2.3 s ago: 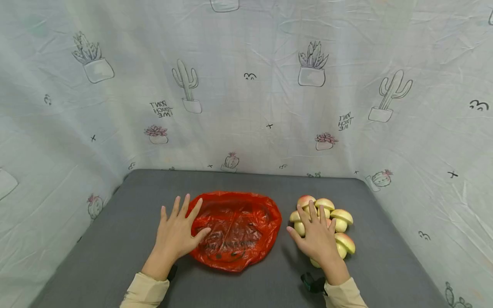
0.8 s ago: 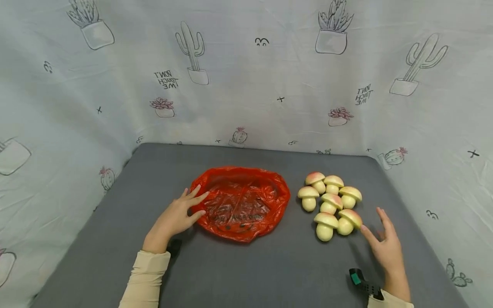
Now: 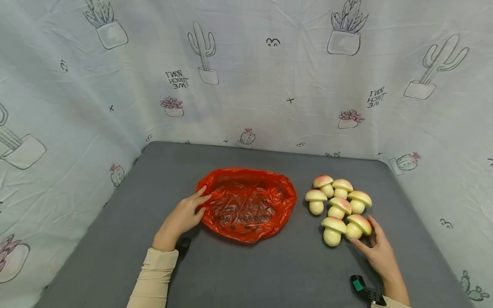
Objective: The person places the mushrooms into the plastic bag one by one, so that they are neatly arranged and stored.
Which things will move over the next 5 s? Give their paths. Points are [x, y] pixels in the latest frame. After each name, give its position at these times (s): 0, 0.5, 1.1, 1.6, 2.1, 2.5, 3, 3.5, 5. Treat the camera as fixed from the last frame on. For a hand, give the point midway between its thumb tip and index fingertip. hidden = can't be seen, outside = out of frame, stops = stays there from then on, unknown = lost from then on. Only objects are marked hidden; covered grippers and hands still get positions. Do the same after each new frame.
pale yellow mushroom with pink-tinged cap: [357, 227] [359, 227] [364, 228] [359, 222] [333, 214] [309, 207] [287, 198] [262, 194] [221, 194]
right hand: [363, 228] [362, 229] [369, 230] [363, 224] [336, 217] [312, 209] [289, 199] [261, 194] [217, 192]

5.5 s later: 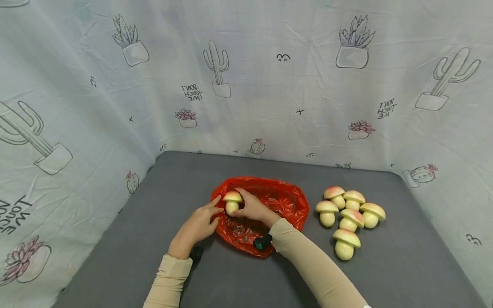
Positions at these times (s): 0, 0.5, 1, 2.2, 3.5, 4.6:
right hand: [229, 201] [233, 199] [246, 195] [313, 206] [345, 241] [345, 244]

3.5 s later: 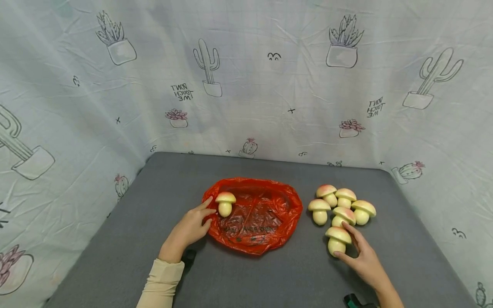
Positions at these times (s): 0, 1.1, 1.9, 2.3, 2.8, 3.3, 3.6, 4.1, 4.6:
pale yellow mushroom with pink-tinged cap: [337, 241] [339, 242] [339, 241] [337, 240] [333, 240] [322, 231] [315, 227] [302, 223] [281, 215]
right hand: [337, 238] [337, 241] [339, 241] [337, 240] [333, 239] [324, 230] [316, 226] [301, 221] [281, 214]

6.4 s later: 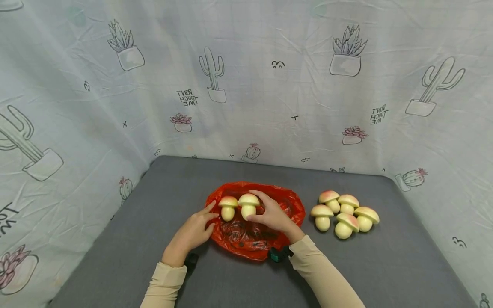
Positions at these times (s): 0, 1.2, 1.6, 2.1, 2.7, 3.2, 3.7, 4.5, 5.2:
right hand: [245, 205] [244, 207] [244, 207] [246, 207] [252, 209] [258, 210] [275, 213] [328, 216] [349, 224]

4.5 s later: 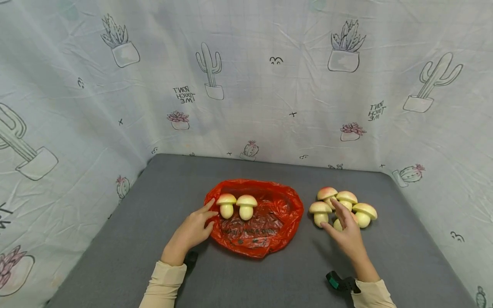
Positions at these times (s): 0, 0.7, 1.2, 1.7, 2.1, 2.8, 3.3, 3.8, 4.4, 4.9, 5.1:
pale yellow mushroom with pink-tinged cap: [341, 222] [341, 222] [345, 222] [346, 222] [345, 222] [345, 222] [346, 221] [343, 219] [335, 218] [322, 216] [316, 214]
right hand: [326, 213] [348, 220] [346, 222] [347, 223] [346, 224] [346, 223] [347, 222] [345, 222] [338, 219] [325, 218] [318, 216]

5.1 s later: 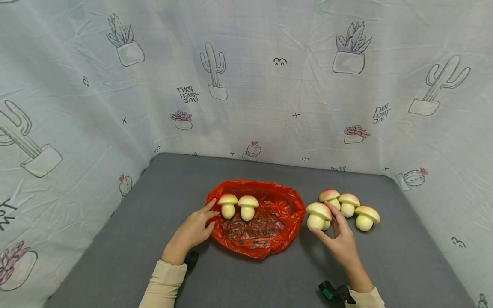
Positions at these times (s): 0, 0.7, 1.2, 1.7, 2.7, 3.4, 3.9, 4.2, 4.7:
pale yellow mushroom with pink-tinged cap: [317, 216] [293, 210] [283, 205] [273, 203] [270, 207] stops
right hand: [320, 219] [294, 210] [283, 206] [272, 203] [267, 206] [267, 207] [268, 207] [269, 206] [276, 206]

